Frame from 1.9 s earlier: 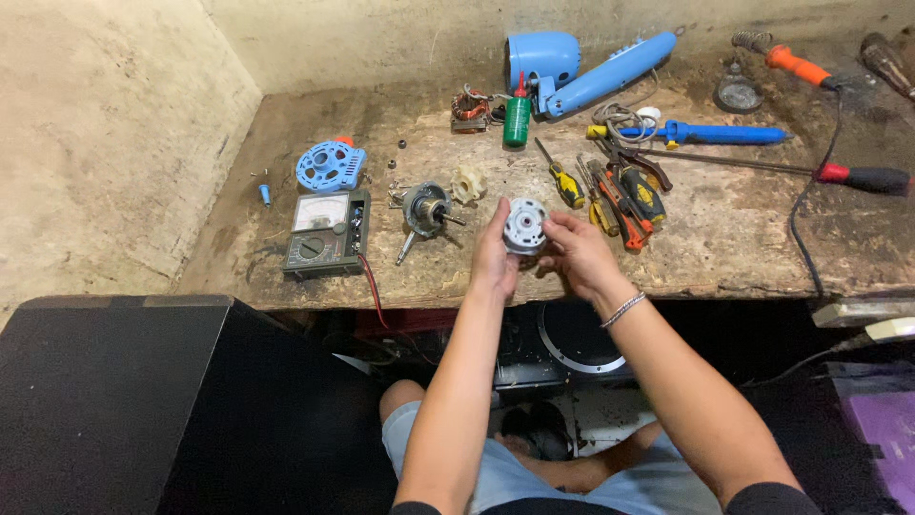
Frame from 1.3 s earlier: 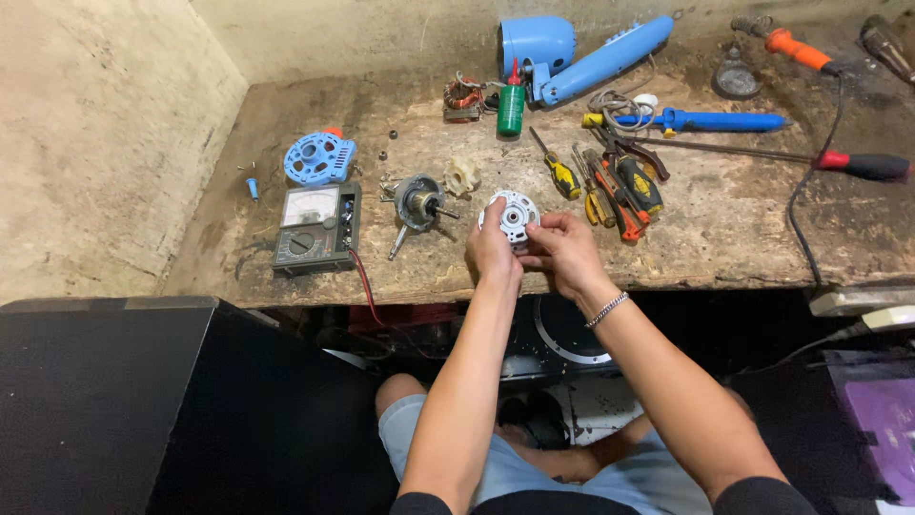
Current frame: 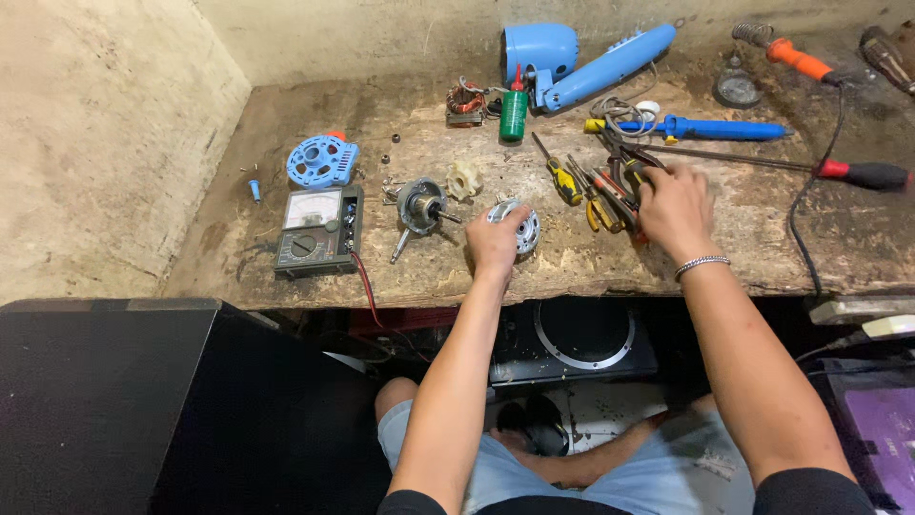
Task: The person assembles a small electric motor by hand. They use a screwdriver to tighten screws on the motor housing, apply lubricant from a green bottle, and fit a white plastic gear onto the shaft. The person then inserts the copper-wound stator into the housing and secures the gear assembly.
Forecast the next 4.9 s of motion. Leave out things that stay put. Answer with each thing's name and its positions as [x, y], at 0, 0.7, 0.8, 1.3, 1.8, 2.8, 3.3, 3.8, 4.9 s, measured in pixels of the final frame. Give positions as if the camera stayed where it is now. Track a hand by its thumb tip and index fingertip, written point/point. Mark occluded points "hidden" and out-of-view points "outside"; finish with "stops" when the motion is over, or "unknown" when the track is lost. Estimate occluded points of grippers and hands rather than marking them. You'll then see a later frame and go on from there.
dark-handled long-nose pliers: [632, 153] [631, 151] [632, 150] [641, 116] [558, 249] [547, 248] [556, 236] [562, 235] [557, 226]
left hand: [525, 214]/[511, 215] [532, 214]/[518, 214] [529, 214]/[515, 214] [530, 216]/[517, 217] [523, 203]/[512, 211] [514, 196]/[505, 204] [507, 194]/[497, 206] [514, 196]/[507, 205] [500, 199]/[513, 198]
right hand: [643, 186]/[646, 173] [650, 161]/[657, 148] [644, 162]/[649, 155] [649, 141]/[654, 141] [560, 266]/[556, 266] [554, 263]/[563, 271] [563, 254]/[565, 265] [563, 249]/[564, 261] [545, 242]/[550, 246]

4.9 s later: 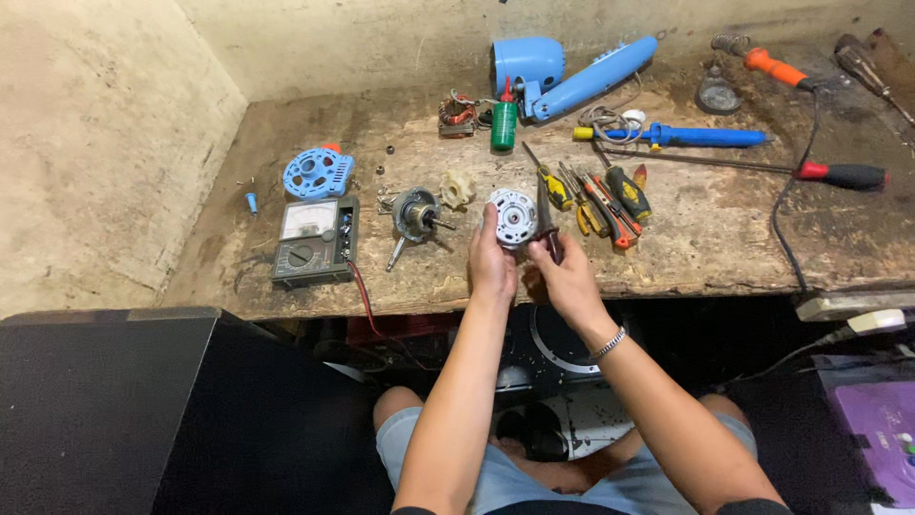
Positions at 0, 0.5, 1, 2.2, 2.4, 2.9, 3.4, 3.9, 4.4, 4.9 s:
silver perforated motor end cover: [512, 219] [526, 229] [512, 219] [502, 231] [500, 231] [502, 224] [499, 231] [498, 234] [502, 230] [500, 226]
dark-handled long-nose pliers: [548, 229] [559, 193] [553, 244] [545, 258] [543, 261] [567, 236] [550, 242] [539, 255] [562, 233] [535, 249]
left hand: [492, 204]/[504, 203] [535, 220]/[533, 219] [520, 206]/[510, 208] [504, 209]/[496, 215] [501, 207]/[495, 215] [504, 197]/[498, 212] [503, 200]/[494, 207] [496, 207]/[489, 215] [502, 203]/[494, 208] [493, 201]/[486, 207]
right hand: [536, 245]/[542, 250] [549, 226]/[561, 213] [556, 265]/[561, 263] [556, 276]/[557, 277] [551, 278]/[555, 276] [575, 252]/[570, 255] [557, 258]/[565, 265] [545, 270]/[558, 280] [566, 250]/[570, 264] [541, 266]/[556, 274]

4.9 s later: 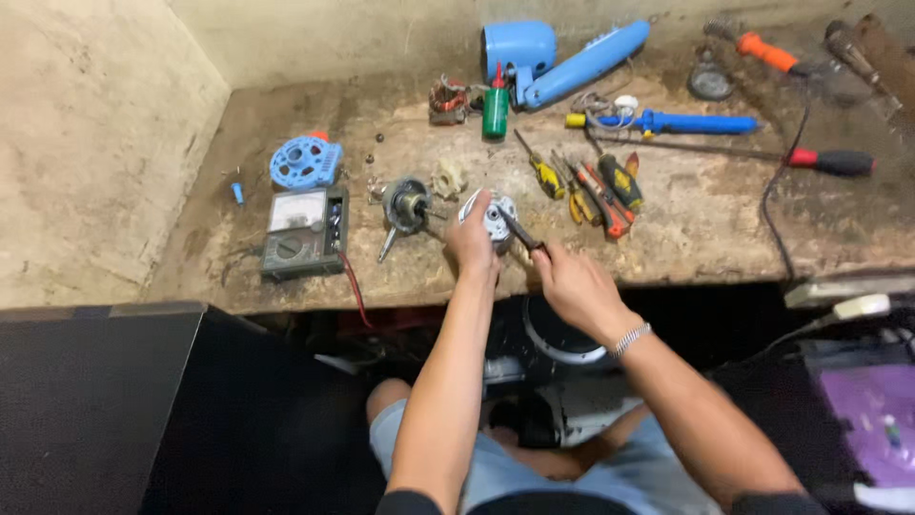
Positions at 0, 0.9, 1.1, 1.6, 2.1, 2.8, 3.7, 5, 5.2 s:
silver perforated motor end cover: [492, 217] [493, 220] [494, 218] [484, 214] [482, 216] [495, 217] [502, 212] [533, 204] [554, 190]
motor housing half with rotor and shaft: [407, 205] [407, 205] [407, 205] [407, 205] [407, 205] [407, 205] [417, 202] [457, 207] [464, 205]
dark-handled long-nose pliers: [528, 240] [541, 230] [530, 238] [541, 225] [511, 235] hidden hidden [552, 270] [552, 270]
left hand: [485, 192]/[478, 199] [490, 189]/[480, 202] [490, 193]/[482, 204] [461, 182]/[477, 199] [464, 196]/[473, 202] [473, 211]/[480, 202] [405, 186]/[401, 203] [475, 201]/[441, 171] [484, 200]/[434, 164]
right hand: [534, 257]/[549, 265] [543, 245]/[552, 257] [530, 254]/[542, 263] [542, 237]/[548, 247] [517, 246]/[526, 255] [501, 245]/[507, 189] [505, 245]/[500, 179] [530, 254]/[536, 146] [538, 239]/[552, 142]

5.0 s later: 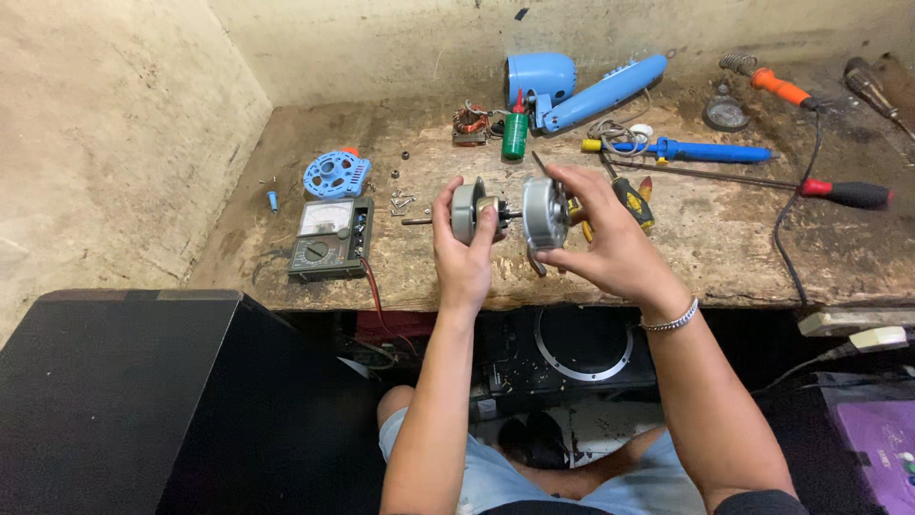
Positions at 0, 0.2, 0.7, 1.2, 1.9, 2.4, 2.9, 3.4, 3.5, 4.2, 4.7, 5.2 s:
silver perforated motor end cover: [543, 213] [563, 202] [581, 208] [567, 212] [538, 224] [534, 228] [530, 224] [529, 213] [525, 212] [517, 204] [509, 211] [524, 188]
motor housing half with rotor and shaft: [473, 213] [479, 211] [510, 209] [521, 217] [506, 231] [508, 233] [504, 232] [504, 225] [501, 226] [503, 227] [501, 232] [520, 215]
left hand: [490, 209]/[460, 181] [498, 207]/[454, 174] [537, 210]/[487, 162] [544, 216]/[507, 169] [516, 211]/[509, 202] [478, 209]/[500, 204] [479, 205]/[503, 207] [474, 203]/[506, 201] [476, 199]/[508, 195] [477, 192]/[512, 186] [457, 199]/[505, 188] [471, 185]/[454, 175]
right hand: [539, 259]/[547, 160] [547, 246]/[563, 158] [569, 258]/[578, 164] [555, 250]/[563, 176] [523, 254]/[548, 187] [560, 225]/[553, 173] [588, 205]/[571, 196] [546, 227]/[570, 154] [553, 220]/[576, 157] [523, 235]/[546, 173] [532, 250]/[539, 248] [561, 227]/[557, 233]

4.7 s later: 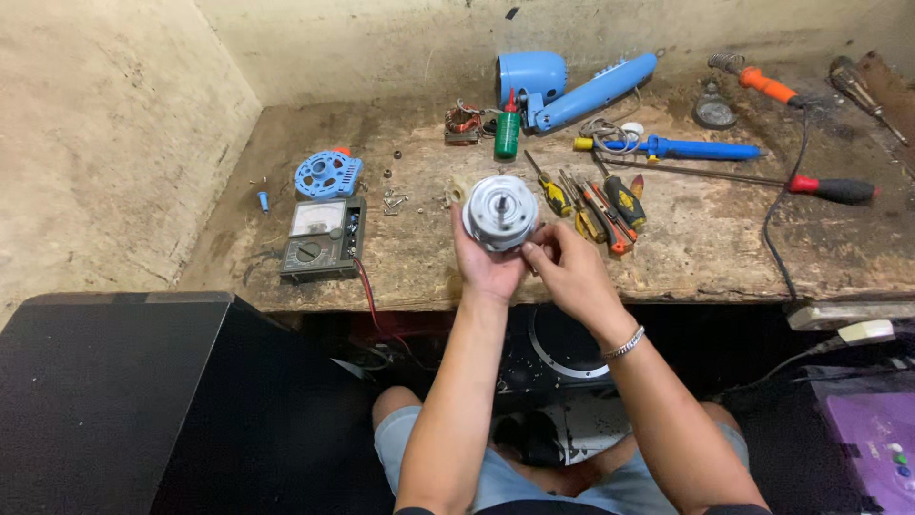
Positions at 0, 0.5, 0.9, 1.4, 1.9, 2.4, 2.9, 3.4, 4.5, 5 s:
silver perforated motor end cover: [502, 209] [517, 186] [526, 183] [514, 193] [535, 174] [508, 212] [525, 223] [492, 212] [486, 220] [486, 220]
motor housing half with rotor and shaft: [495, 230] [513, 213] [520, 208] [515, 217] [528, 200] [491, 230] [490, 235] [438, 241] [435, 223] [442, 217]
left hand: [450, 198]/[498, 187] [464, 184]/[447, 173] [452, 193]/[478, 165] [463, 182]/[484, 170] [455, 180]/[482, 170] [448, 200]/[500, 190] [462, 211]/[493, 212] [401, 220]/[443, 218] [402, 212]/[433, 208] [413, 215]/[436, 210]
right hand: [525, 248]/[532, 246] [554, 225]/[550, 231] [558, 220]/[554, 225] [553, 224]/[553, 233] [566, 213]/[561, 220] [534, 254]/[531, 263] [501, 244]/[537, 174] [477, 218]/[506, 182] [489, 139]/[516, 117] [511, 158]/[514, 130]

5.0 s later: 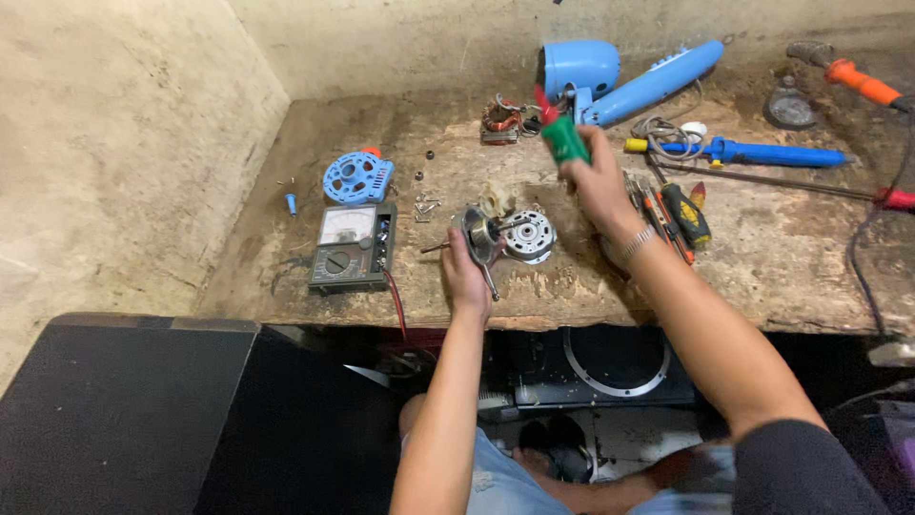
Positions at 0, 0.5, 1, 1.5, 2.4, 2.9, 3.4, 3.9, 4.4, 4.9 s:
green oil bottle with red nozzle: [562, 136] [568, 245] [560, 243] [555, 240] [556, 238] [572, 144] [522, 167] stops
small yellow and black screwdriver: [599, 197] [599, 197] [599, 197] [599, 197] [599, 197] [599, 197] [599, 197] [599, 197] [599, 197] [651, 183]
large black and yellow screwdriver: [685, 213] [685, 213] [685, 213] [685, 213] [685, 213] [685, 213] [685, 213] [685, 213] [685, 213] [735, 200]
orange utility knife: [669, 227] [669, 227] [669, 227] [669, 227] [669, 227] [669, 227] [669, 227] [669, 227] [669, 227] [728, 240]
left hand: [450, 232]/[474, 225] [482, 232]/[467, 235] [482, 234]/[469, 237] [480, 232]/[467, 237] [479, 231]/[467, 236] [443, 237]/[475, 229] [471, 232]/[487, 238] [451, 234]/[477, 244] [460, 242]/[479, 248] [456, 241]/[480, 242]
right hand: [560, 170]/[564, 138] [563, 264]/[560, 224] [558, 260]/[557, 223] [555, 256]/[552, 221] [558, 256]/[555, 218] [552, 169]/[578, 139] [554, 169]/[573, 127] [505, 233]/[518, 248] [539, 204]/[539, 227] [638, 217]/[643, 188]

